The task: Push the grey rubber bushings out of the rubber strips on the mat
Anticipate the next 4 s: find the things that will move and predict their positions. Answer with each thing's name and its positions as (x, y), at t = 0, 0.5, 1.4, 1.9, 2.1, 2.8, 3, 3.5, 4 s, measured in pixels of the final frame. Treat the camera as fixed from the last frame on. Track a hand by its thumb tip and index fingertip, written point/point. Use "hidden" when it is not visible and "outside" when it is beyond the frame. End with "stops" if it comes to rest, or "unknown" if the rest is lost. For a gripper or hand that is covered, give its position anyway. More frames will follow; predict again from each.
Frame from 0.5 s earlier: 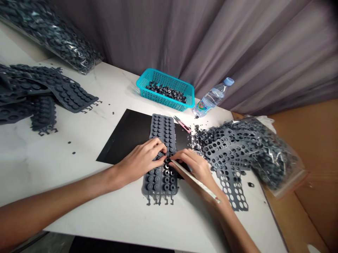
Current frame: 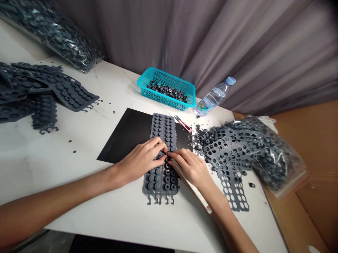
long metal tweezers: (192, 186) (196, 172) (195, 180) (191, 185) (189, 187) (198, 178) (195, 181) (192, 183) (186, 186)
right hand: (171, 161)/(169, 154) (189, 149)/(189, 145) (172, 162)/(173, 161) (172, 159)/(170, 153) (171, 159)/(171, 153) (178, 157)/(177, 155) (174, 161)/(174, 162) (173, 159)/(173, 157) (173, 157)/(172, 151)

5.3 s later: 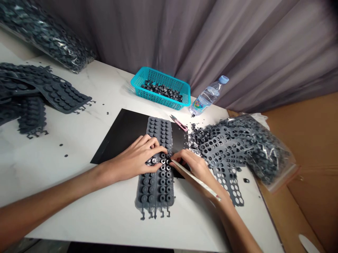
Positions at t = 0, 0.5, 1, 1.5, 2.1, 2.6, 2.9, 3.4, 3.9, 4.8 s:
long metal tweezers: (195, 180) (195, 183) (194, 184) (198, 172) (193, 177) (191, 178) (189, 180) (197, 167) (194, 176) (189, 182)
right hand: (174, 162)/(172, 161) (173, 164)/(173, 162) (172, 162)/(169, 157) (186, 148)/(187, 145) (172, 160)/(173, 157) (171, 158)/(170, 152) (170, 158)/(170, 152) (185, 147)/(185, 142) (172, 160)/(172, 159) (167, 160)/(167, 152)

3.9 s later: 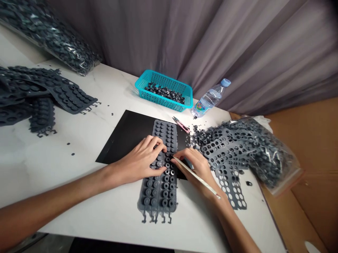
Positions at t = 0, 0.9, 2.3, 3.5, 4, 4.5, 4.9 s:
long metal tweezers: (196, 177) (191, 182) (197, 176) (198, 170) (192, 176) (189, 178) (188, 177)
left hand: (164, 166)/(165, 152) (164, 166)/(165, 151) (164, 169)/(170, 151) (165, 168)/(170, 147) (165, 169)/(164, 153) stops
right hand: (174, 160)/(175, 159) (170, 161)/(170, 153) (177, 161)/(177, 159) (185, 150)/(185, 146) (172, 159)/(173, 158) (170, 158)/(170, 153) (174, 152)/(174, 148)

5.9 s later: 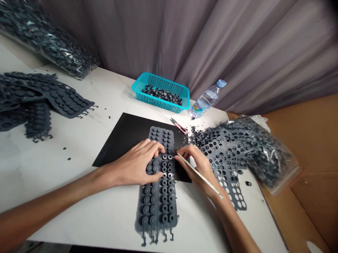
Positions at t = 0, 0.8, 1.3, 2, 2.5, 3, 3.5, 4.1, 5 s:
long metal tweezers: (200, 176) (194, 176) (195, 176) (192, 180) (194, 170) (191, 176) (189, 177) (185, 181) (194, 171)
left hand: (159, 171)/(162, 155) (160, 165)/(169, 150) (160, 165)/(169, 150) (161, 166)/(168, 150) (161, 167)/(169, 152) (161, 166)/(163, 152) (161, 166)/(164, 152) (162, 167)/(165, 151) (161, 170)/(169, 149)
right hand: (177, 157)/(178, 156) (172, 161)/(174, 159) (172, 161)/(174, 159) (173, 158)/(171, 152) (185, 148)/(186, 146) (172, 158)/(171, 157) (169, 160)/(170, 159) (170, 156)/(169, 151) (175, 155)/(175, 154)

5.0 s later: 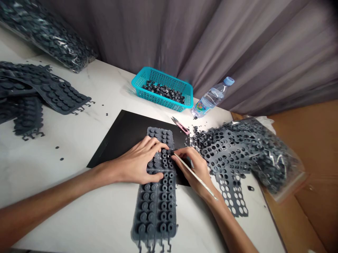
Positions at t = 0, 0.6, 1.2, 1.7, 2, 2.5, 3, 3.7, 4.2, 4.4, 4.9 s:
long metal tweezers: (195, 176) (195, 176) (193, 177) (191, 179) (202, 169) (194, 175) (188, 178) (185, 182) (187, 178) stops
right hand: (176, 158)/(175, 156) (174, 160)/(173, 157) (174, 159)/(173, 156) (175, 154)/(173, 148) (188, 147)/(187, 144) (174, 156)/(174, 155) (169, 160)/(169, 157) (167, 157)/(166, 151) (171, 156)/(171, 149) (170, 157)/(170, 152) (169, 160)/(168, 156)

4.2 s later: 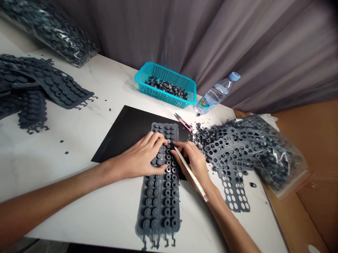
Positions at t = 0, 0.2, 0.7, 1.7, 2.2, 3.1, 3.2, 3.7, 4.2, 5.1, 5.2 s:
long metal tweezers: (191, 174) (190, 175) (192, 175) (189, 178) (195, 174) (190, 178) (189, 178) (197, 166) (198, 175) (211, 163) (216, 164)
right hand: (175, 152)/(174, 145) (174, 153)/(173, 148) (172, 155)/(172, 151) (172, 154)/(170, 146) (175, 154)/(176, 148) (172, 153)/(170, 146) (172, 153)/(170, 147) (189, 143)/(190, 139) (181, 152)/(181, 152) (206, 145)/(205, 145) (207, 143)/(204, 145)

